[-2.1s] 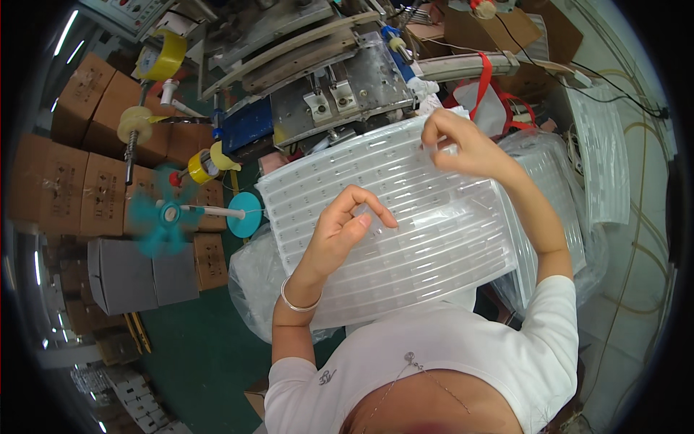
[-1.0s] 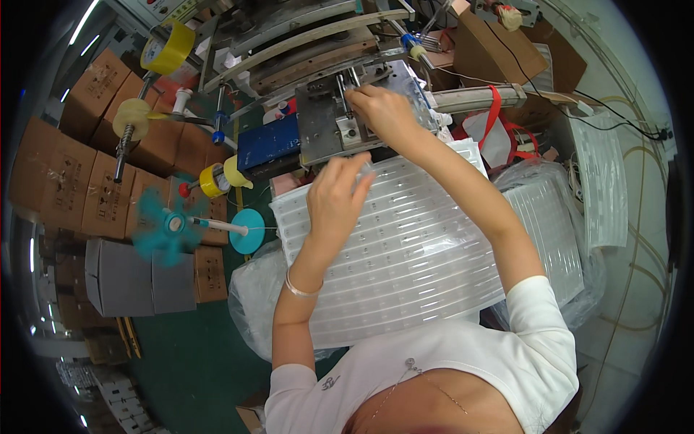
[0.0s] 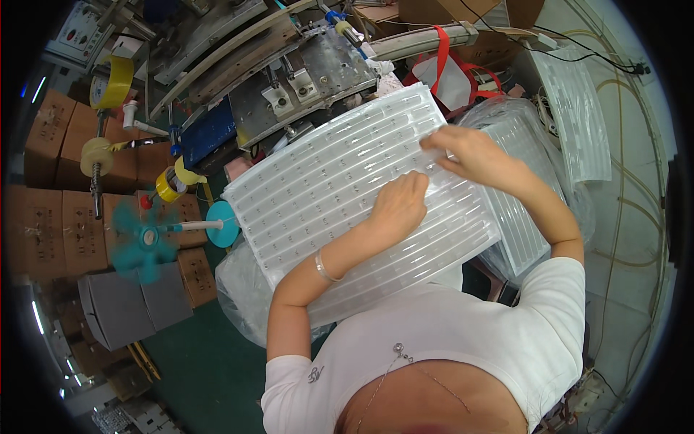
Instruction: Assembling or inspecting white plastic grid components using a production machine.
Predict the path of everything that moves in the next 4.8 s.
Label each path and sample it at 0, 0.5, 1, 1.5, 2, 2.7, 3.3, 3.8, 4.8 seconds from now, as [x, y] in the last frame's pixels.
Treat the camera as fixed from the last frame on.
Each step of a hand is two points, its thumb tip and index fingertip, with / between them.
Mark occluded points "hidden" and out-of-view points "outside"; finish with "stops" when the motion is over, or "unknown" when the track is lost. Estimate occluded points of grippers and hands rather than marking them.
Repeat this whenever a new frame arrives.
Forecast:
clear plastic tube: [425, 184] [398, 183] hidden hidden hidden hidden hidden hidden hidden
clear plastic tube: [288, 66] [288, 66] [256, 67] [242, 144] [278, 152] [289, 161] hidden hidden hidden
clear plastic tube: [433, 155] [411, 89] [333, 83] [273, 54] [283, 63] [283, 63] [259, 65] [322, 144] [454, 156]
clear plastic tube: hidden hidden hidden hidden hidden [389, 125] [336, 77] [284, 54] [265, 73]
left hand: [417, 201]/[420, 189] [378, 195]/[383, 172] [282, 80]/[263, 67] [265, 144]/[250, 134] [293, 151]/[283, 145] [302, 158]/[307, 150] [278, 76]/[264, 69] [333, 153]/[323, 131] [462, 183]/[465, 166]
right hand: [440, 163]/[431, 150] [418, 99]/[412, 87] [343, 91]/[334, 77] [280, 73]/[274, 56] [441, 131]/[433, 123] [391, 132]/[386, 119] [336, 89]/[327, 72] [280, 70]/[277, 57] [448, 88]/[441, 75]

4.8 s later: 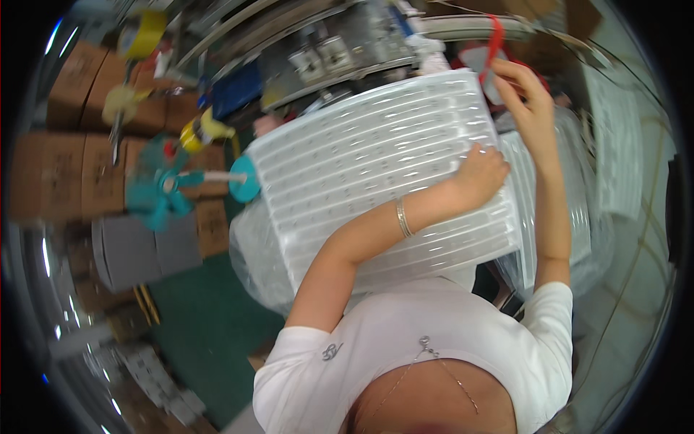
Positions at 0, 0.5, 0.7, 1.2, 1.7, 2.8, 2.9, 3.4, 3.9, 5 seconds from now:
clear plastic tube: [323, 31] [323, 31] [323, 31] [328, 18] [251, 153] [286, 227] [284, 230] [262, 164] hidden hidden
clear plastic tube: hidden hidden [282, 242] [364, 79] [316, 19] [292, 49] [292, 49] [292, 49] [281, 58] [320, 230]
clear plastic tube: hidden hidden hidden hidden hidden [311, 230] [305, 228] [342, 115] [313, 26] [321, 32]
left hand: [493, 181]/[499, 165] [212, 152]/[206, 141] [211, 150]/[204, 138] [332, 38]/[319, 21] [252, 158]/[246, 155] [283, 223]/[289, 216] [283, 225]/[288, 218] [264, 165]/[259, 151] [314, 61]/[303, 46] [325, 238]/[323, 224]
right hand: [495, 80]/[490, 66] [315, 229]/[302, 222] [294, 255]/[287, 250] [373, 89]/[380, 79] [317, 23]/[319, 14] [328, 235]/[315, 233] [322, 235]/[308, 233] [348, 125]/[337, 109] [325, 29]/[321, 14] [349, 179]/[339, 166]

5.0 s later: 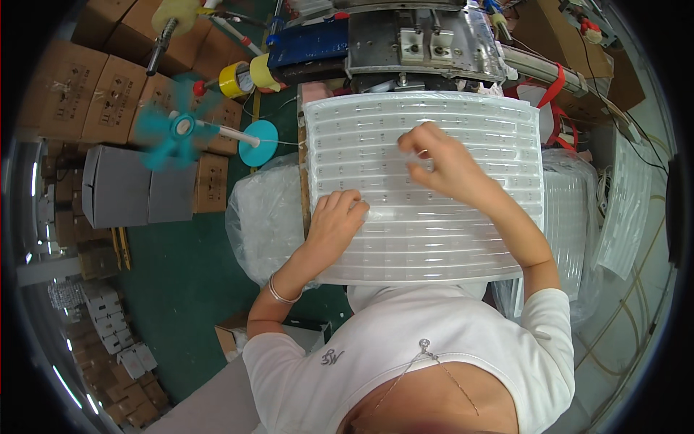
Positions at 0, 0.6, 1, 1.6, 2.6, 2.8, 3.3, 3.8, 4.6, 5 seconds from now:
clear plastic tube: [365, 213] [381, 211] hidden hidden hidden hidden hidden hidden hidden hidden
clear plastic tube: [435, 21] [435, 21] [410, 29] [343, 99] hidden hidden hidden hidden hidden hidden
clear plastic tube: [412, 158] [447, 95] [426, 26] [385, 19] [385, 19] [385, 19] [436, 74] [413, 132] [379, 212] [415, 213]
clear plastic tube: hidden hidden hidden hidden [473, 88] [485, 71] [449, 13] [437, 13] stops
clear plastic tube: hidden hidden hidden hidden hidden hidden hidden hidden [422, 210] [480, 125]
left hand: [358, 222]/[363, 207] [384, 98]/[378, 73] [409, 43]/[404, 23] [354, 100]/[345, 94] [337, 130]/[346, 118] [370, 103]/[371, 85] [444, 93]/[441, 72] [500, 325]/[497, 325] [376, 222]/[377, 207] [387, 226]/[401, 199]
right hand: [412, 169]/[408, 152] [455, 113]/[451, 90] [434, 38]/[436, 22] [445, 87]/[446, 61] [467, 102]/[463, 90] [483, 83]/[478, 65] [442, 30]/[443, 15] [435, 24]/[445, 1] [436, 212]/[424, 202] [480, 135]/[473, 119]

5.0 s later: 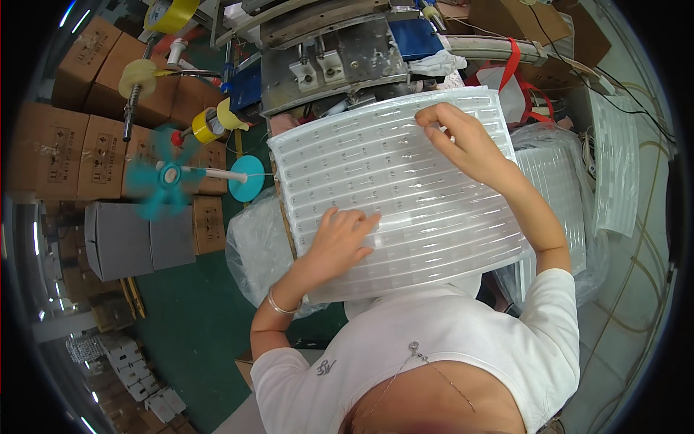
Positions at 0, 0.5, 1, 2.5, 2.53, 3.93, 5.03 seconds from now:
clear plastic tube: [321, 46] [349, 37] [323, 180] hidden hidden hidden hidden
clear plastic tube: [427, 125] [382, 47] [362, 24] [323, 33] [323, 30] [434, 211] hidden
clear plastic tube: hidden hidden hidden [406, 67] [404, 62] [367, 32] [277, 96]
clear plastic tube: hidden hidden hidden hidden hidden [431, 157] [347, 17]
left hand: [364, 240]/[372, 212] [357, 48]/[346, 35] [337, 174]/[336, 161] [338, 42]/[323, 29] [338, 42]/[323, 30] [414, 230]/[426, 217] [288, 97]/[282, 91]
right hand: [429, 134]/[420, 121] [383, 53]/[383, 36] [356, 40]/[361, 14] [407, 80]/[400, 61] [405, 73]/[401, 54] [438, 173]/[428, 161] [354, 41]/[351, 27]

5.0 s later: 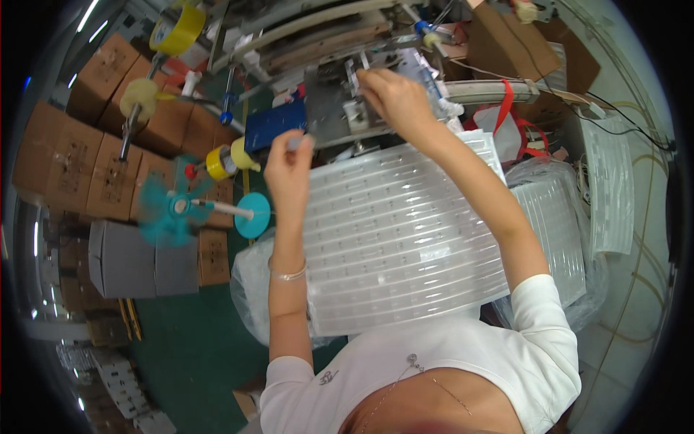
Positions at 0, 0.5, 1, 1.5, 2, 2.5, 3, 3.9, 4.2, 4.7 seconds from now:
clear plastic tube: [295, 143] [295, 275] [285, 268] [288, 240] hidden hidden hidden hidden hidden hidden
clear plastic tube: [363, 78] [366, 97] [366, 97] [366, 97] [340, 82] [416, 220] [448, 244] [461, 244] hidden hidden
clear plastic tube: hidden hidden [448, 246] [452, 170] [410, 105] [368, 72] [373, 81] [373, 81] [342, 82] [385, 176]
clear plastic tube: hidden hidden hidden hidden hidden hidden [454, 230] [453, 143] [432, 118] [370, 71]
left hand: [304, 144]/[299, 138] [303, 266]/[303, 266] [295, 261]/[294, 266] [299, 233]/[298, 226] [351, 96]/[338, 86] [416, 233]/[417, 208] [435, 261]/[436, 255] [435, 250]/[447, 231] [361, 106]/[350, 85] [390, 184]/[383, 165]
right hand: [366, 92]/[363, 78] [387, 91]/[392, 65] [461, 250]/[449, 244] [449, 187]/[442, 174] [411, 116]/[405, 99] [363, 86]/[360, 76] [462, 234]/[451, 225] [456, 142]/[447, 137] [437, 121]/[428, 111] [365, 86]/[367, 74]

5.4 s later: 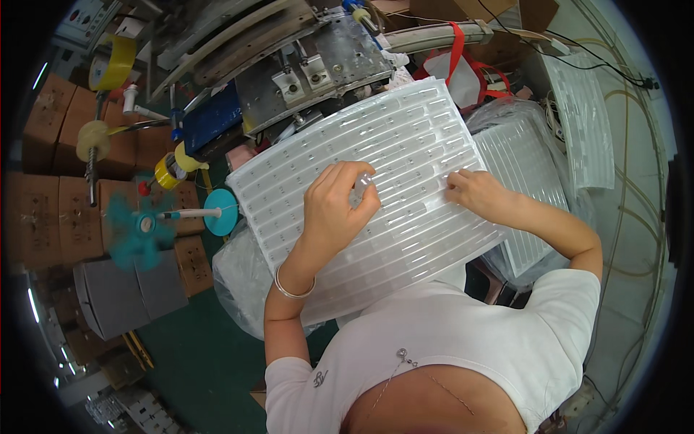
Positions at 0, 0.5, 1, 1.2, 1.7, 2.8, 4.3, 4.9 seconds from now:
clear plastic tube: [361, 187] [321, 163] hidden hidden hidden hidden hidden hidden
clear plastic tube: [301, 51] [301, 51] [257, 57] [275, 83] [398, 162] [468, 184] hidden hidden
clear plastic tube: [447, 189] [389, 127] [367, 72] [306, 56] [286, 40] [291, 57] [411, 150] hidden
clear plastic tube: hidden hidden hidden hidden hidden [484, 128] [301, 46] [301, 46]
left hand: [365, 188]/[365, 177] [322, 167]/[325, 158] [280, 74]/[262, 66] [293, 98]/[280, 85] [401, 175]/[396, 150] [456, 202]/[463, 184] [412, 159]/[412, 131] [437, 205]/[437, 178]
right hand: [463, 202]/[452, 195] [396, 133]/[392, 122] [372, 81]/[364, 65] [314, 66]/[311, 49] [282, 58]/[289, 47] [482, 133]/[480, 120] [347, 47]/[351, 25] [396, 96]/[388, 84]

